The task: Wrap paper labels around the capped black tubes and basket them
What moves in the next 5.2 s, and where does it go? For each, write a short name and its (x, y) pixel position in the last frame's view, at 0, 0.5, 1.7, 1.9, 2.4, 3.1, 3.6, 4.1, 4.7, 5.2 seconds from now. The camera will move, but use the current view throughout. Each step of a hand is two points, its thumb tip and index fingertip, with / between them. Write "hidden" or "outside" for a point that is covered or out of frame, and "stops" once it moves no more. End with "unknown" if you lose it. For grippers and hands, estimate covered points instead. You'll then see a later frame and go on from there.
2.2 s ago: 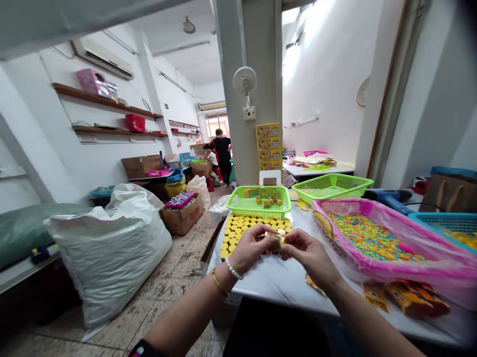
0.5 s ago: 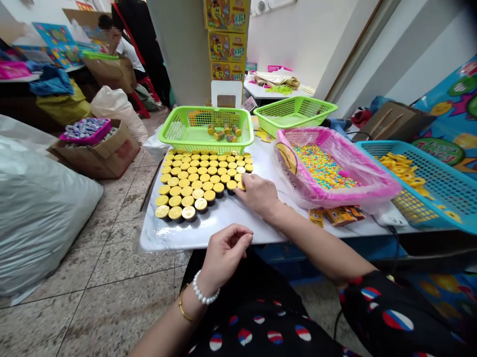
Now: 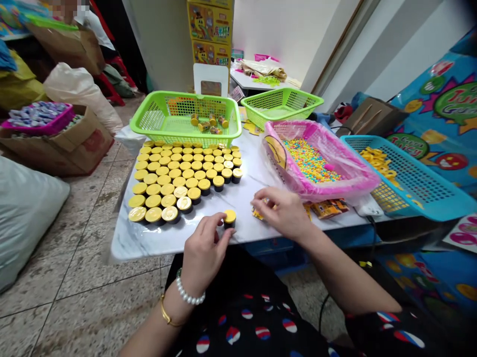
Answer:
printed yellow sleeve label: hidden (265, 201) (240, 264) (231, 264) (224, 263) (204, 260) (201, 238) (210, 229) (209, 227) (224, 223)
left hand: (230, 229)/(229, 217) (230, 227)/(221, 208) (237, 253)/(233, 262) (224, 253)/(223, 261) (210, 280)/(213, 274) (206, 263)/(209, 261) (198, 237)/(199, 244) (207, 227)/(204, 235) (205, 225)/(204, 230) (211, 232)/(201, 212)
right hand: (251, 204)/(251, 204) (263, 202)/(263, 195) (236, 261)/(238, 263) (230, 254)/(236, 267) (226, 255)/(227, 267) (215, 262)/(211, 268) (232, 222)/(229, 209) (230, 215)/(227, 212) (228, 232)/(230, 216) (230, 235)/(236, 215)

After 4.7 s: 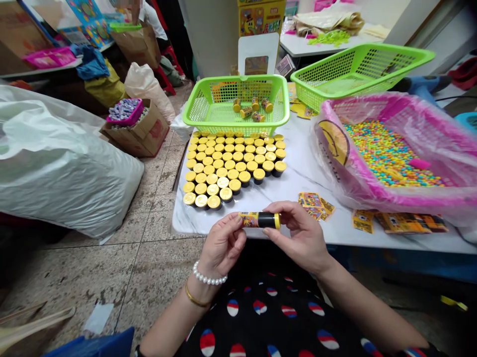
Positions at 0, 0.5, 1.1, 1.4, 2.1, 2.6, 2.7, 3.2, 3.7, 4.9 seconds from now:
yellow-capped black tube: (268, 220) (277, 220) (265, 231) (264, 227) (259, 146) hidden hidden hidden hidden hidden
printed yellow sleeve label: (249, 219) (265, 219) (259, 233) (260, 227) (257, 146) hidden hidden hidden hidden hidden
printed yellow sleeve label: hidden hidden hidden hidden hidden hidden hidden hidden (313, 204) (267, 214)
left hand: (245, 217)/(244, 221) (251, 226)/(242, 204) (269, 240)/(270, 225) (270, 239)/(265, 213) (254, 219)/(249, 201) (259, 219)/(258, 211) (260, 218)/(259, 211) (257, 220)/(257, 215) (273, 220)/(269, 213) (259, 217)/(262, 220)
right hand: (267, 228)/(270, 213) (270, 233)/(278, 213) (271, 234)/(269, 227) (271, 236)/(271, 223) (258, 142)/(265, 148) (310, 199)/(309, 193) (307, 198)/(308, 191) (278, 182)/(276, 174) (310, 198)/(315, 198) (275, 211)/(274, 218)

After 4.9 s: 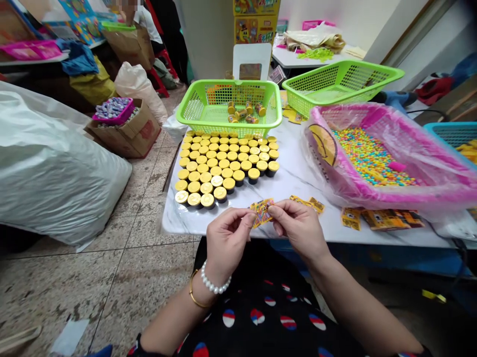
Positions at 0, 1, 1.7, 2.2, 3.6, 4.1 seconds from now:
yellow-capped black tube: (220, 195) (220, 195) (224, 203) (233, 226) (248, 229) (238, 231)
printed yellow sleeve label: (261, 211) (221, 232) (209, 236) (216, 229) (219, 231) (223, 234)
left hand: (253, 214)/(256, 218) (220, 238)/(219, 234) (204, 234)/(207, 240) (213, 229)/(215, 229) (217, 231)/(217, 234) (220, 230)/(222, 236)
right hand: (269, 208)/(268, 216) (226, 238)/(227, 244) (224, 208)/(224, 207) (235, 226)/(230, 216) (247, 233)/(239, 221) (241, 236)/(235, 225)

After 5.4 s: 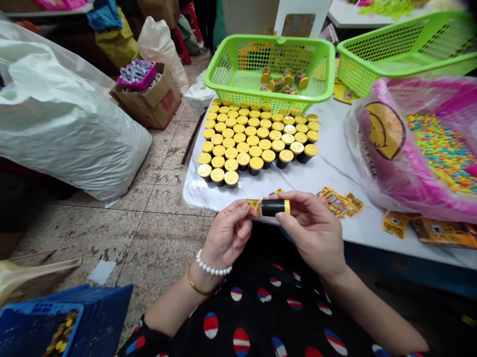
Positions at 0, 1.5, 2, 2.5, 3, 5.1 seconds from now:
yellow-capped black tube: (275, 207) (266, 218) (266, 220) (268, 220) (266, 216) (243, 238)
printed yellow sleeve label: (252, 207) (258, 219) (260, 220) (262, 219) (262, 215) (234, 235)
left hand: (253, 205)/(249, 211) (267, 233)/(269, 211) (269, 231)/(274, 208) (270, 230)/(274, 209) (272, 223)/(276, 209) (235, 233)/(249, 217)
right hand: (276, 216)/(279, 199) (276, 230)/(275, 216) (277, 229)/(274, 212) (280, 221)/(273, 213) (277, 230)/(276, 212) (252, 236)/(250, 225)

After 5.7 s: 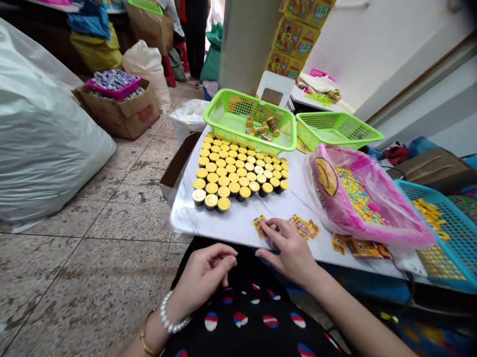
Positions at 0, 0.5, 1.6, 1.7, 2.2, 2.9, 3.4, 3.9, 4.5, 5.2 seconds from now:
printed yellow sleeve label: hidden (270, 242) (243, 255) (244, 248) (240, 254) (239, 252) (238, 254) (234, 255) (235, 250) (233, 248)
left hand: (237, 257)/(240, 260) (264, 243)/(257, 242) (231, 254)/(228, 261) (221, 252)/(222, 259) (229, 261)/(231, 260) (228, 260)/(228, 257) (228, 256)/(227, 258) (226, 259)/(226, 258) (218, 260)/(221, 256) (226, 254)/(226, 253)
right hand: (261, 245)/(258, 225) (279, 247)/(271, 239) (241, 252)/(245, 262) (240, 244)/(243, 257) (235, 251)/(237, 260) (235, 250)/(237, 258) (235, 252)/(237, 260) (230, 259)/(228, 260) (231, 250)/(231, 256) (230, 249)/(232, 254)

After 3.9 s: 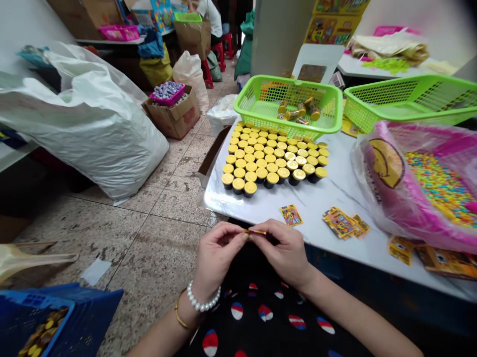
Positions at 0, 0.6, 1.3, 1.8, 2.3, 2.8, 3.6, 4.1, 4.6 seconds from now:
yellow-capped black tube: (250, 189) (250, 189) (250, 189) (250, 189) (250, 189) (263, 215) (269, 219) (277, 220) (274, 225)
printed yellow sleeve label: (256, 232) (257, 228) (255, 226) (247, 227) (242, 227) (247, 218) (251, 220) (262, 222) (263, 222)
left hand: (248, 234)/(248, 234) (239, 232)/(242, 230) (247, 230)/(248, 229) (241, 227)/(242, 227) (240, 225)/(242, 233) (248, 215)/(247, 221) (249, 215)/(253, 223) (252, 223)/(250, 210) (272, 231)/(269, 216)
right hand: (252, 235)/(249, 236) (253, 226)/(253, 233) (252, 226)/(254, 232) (255, 231)/(255, 232) (249, 194)/(256, 197) (272, 216)/(268, 204) (271, 226)/(273, 211) (281, 228)/(283, 210) (286, 233)/(280, 217)

